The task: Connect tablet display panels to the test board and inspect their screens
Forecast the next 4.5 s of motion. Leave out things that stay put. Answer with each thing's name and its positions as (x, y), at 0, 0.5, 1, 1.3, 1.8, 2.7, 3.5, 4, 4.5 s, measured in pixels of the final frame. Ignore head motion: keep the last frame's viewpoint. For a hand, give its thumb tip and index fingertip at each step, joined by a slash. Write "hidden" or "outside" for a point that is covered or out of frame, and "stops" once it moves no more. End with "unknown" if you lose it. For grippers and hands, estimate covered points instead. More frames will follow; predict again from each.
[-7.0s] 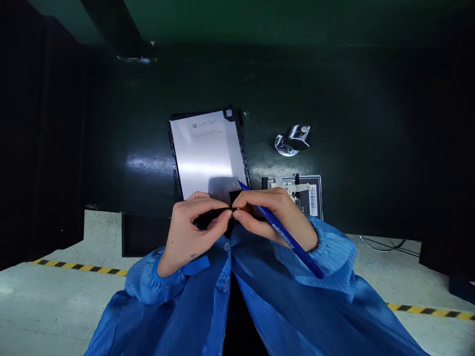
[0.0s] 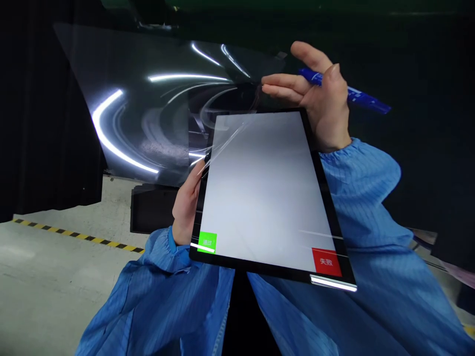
tablet display panel: (263, 193) (258, 188) (253, 185) (252, 179) (250, 178) (237, 175) (227, 167) (220, 162) (224, 180)
blue marker pen: (345, 92) (345, 92) (348, 93) (359, 92) (378, 94) (257, 204) (327, 185) (331, 203) (361, 129)
clear protective film: (163, 109) (185, 115) (201, 117) (200, 122) (208, 152) (238, 169) (226, 161) (219, 156) hidden
left hand: (197, 170)/(191, 153) (199, 175)/(193, 152) (203, 171)/(208, 165) (203, 169)/(216, 174) (197, 176)/(207, 176) (200, 173)/(214, 163) unknown
right hand: (326, 61)/(294, 48) (325, 65)/(296, 50) (330, 64)/(296, 43) (336, 70)/(301, 40) (358, 69)/(303, 44) (235, 183)/(227, 181) (318, 162)/(309, 159) (297, 165)/(291, 158) (280, 134)/(318, 68)

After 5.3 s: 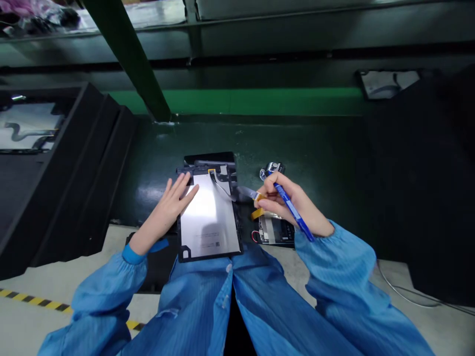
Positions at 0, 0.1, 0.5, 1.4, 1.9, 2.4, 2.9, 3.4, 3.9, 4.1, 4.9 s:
tablet display panel: (209, 213) (209, 212) (210, 208) (210, 208) (212, 214) (215, 218) (215, 219) (215, 220) (219, 162) (217, 84) (183, 91)
tablet display panel: (210, 158) (210, 158) (210, 158) (210, 158) (210, 158) (210, 158) (210, 158) (210, 158) (210, 158) (210, 158) (216, 191)
blue marker pen: (293, 211) (285, 215) (253, 231) (254, 228) (285, 189) (251, 174) (236, 169) (237, 171) (281, 190) (284, 180) (297, 194)
orange flex cable: (257, 206) (253, 206) (231, 214) (230, 213) (227, 222) stops
left hand: (177, 200)/(198, 185) (175, 200)/(197, 181) (223, 212)/(228, 216) (218, 210)/(217, 214) (187, 204)/(179, 207) (187, 202)/(190, 189) (187, 203)/(189, 189) (188, 202)/(189, 189) (168, 135)/(165, 137) (177, 83)/(184, 79) (226, 241)/(229, 198)
right hand: (254, 201)/(269, 194) (249, 206)/(264, 200) (233, 213)/(244, 218) (237, 207)/(246, 211) (274, 181)/(274, 158) (215, 164)/(222, 171) (210, 169)/(220, 175) (208, 168)/(219, 173) (272, 168)/(264, 154) (270, 170)/(265, 156) (280, 177)/(269, 171)

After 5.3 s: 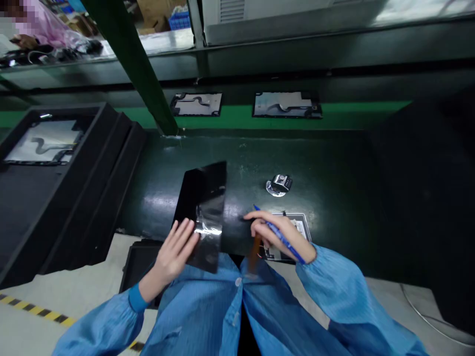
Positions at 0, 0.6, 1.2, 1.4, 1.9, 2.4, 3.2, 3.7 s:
tablet display panel: (202, 216) (199, 207) (205, 205) stops
blue marker pen: (280, 235) (273, 231) (242, 242) (238, 240) (253, 236) (265, 232) (259, 235) (257, 239)
orange flex cable: (255, 252) (243, 214) (229, 222) (233, 223) (225, 222) (239, 225) (234, 224) (233, 226)
left hand: (188, 244)/(196, 229) (208, 246)/(210, 250) (202, 199)/(200, 192) (205, 200)/(201, 200) (203, 195)/(203, 188) (208, 190)/(207, 192) (207, 227)/(201, 247) (213, 216)/(212, 220)
right hand: (253, 223)/(244, 220) (246, 220)/(249, 217) (208, 227)/(219, 236) (210, 231)/(220, 240) (229, 220)/(231, 225) (237, 225)/(251, 226) (227, 225)/(242, 226) (226, 227)/(240, 232)

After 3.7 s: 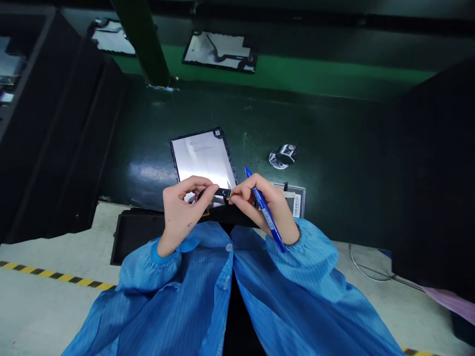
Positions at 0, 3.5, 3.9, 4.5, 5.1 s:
tablet display panel: (203, 170) (214, 188) (220, 189) (227, 197) (232, 204)
blue marker pen: (265, 210) (312, 216) (274, 217) (314, 215) (310, 229)
clear protective film: hidden (216, 186) (221, 187) (227, 195) (240, 196)
left hand: (215, 185)/(214, 189) (181, 193)/(181, 196) (188, 203)/(195, 194) (194, 210)/(205, 203) (198, 216)/(204, 215)
right hand: (230, 197)/(246, 202) (296, 193)/(289, 189) (250, 200)/(250, 191) (292, 184)/(283, 168) (267, 203)/(279, 211)

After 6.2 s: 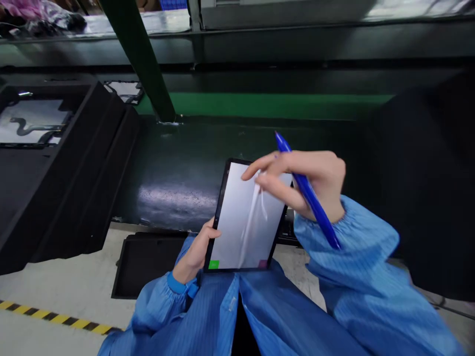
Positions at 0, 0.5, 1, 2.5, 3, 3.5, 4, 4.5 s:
tablet display panel: (246, 216) (240, 218) (250, 224) (239, 216) (236, 215) (242, 222) (242, 223) hidden
blue marker pen: (307, 190) (293, 171) (284, 158) (293, 166) (297, 167) (306, 145) (272, 151) (269, 162)
clear protective film: (249, 218) (184, 191) (186, 177) (184, 183) (174, 189) (187, 191) (203, 177) (196, 190)
left hand: (219, 231)/(225, 221) (209, 221)/(218, 215) (206, 213)/(198, 203) (202, 210)/(211, 211) (199, 216)/(205, 219) (205, 222)/(211, 220) (201, 229)/(205, 228) unknown
right hand: (259, 173)/(271, 195) (261, 180)/(266, 121) (271, 146)/(256, 133) (278, 154)/(264, 138) (281, 154)/(264, 141) (274, 132)/(241, 120) (250, 168)/(230, 122) (251, 170)/(233, 121)

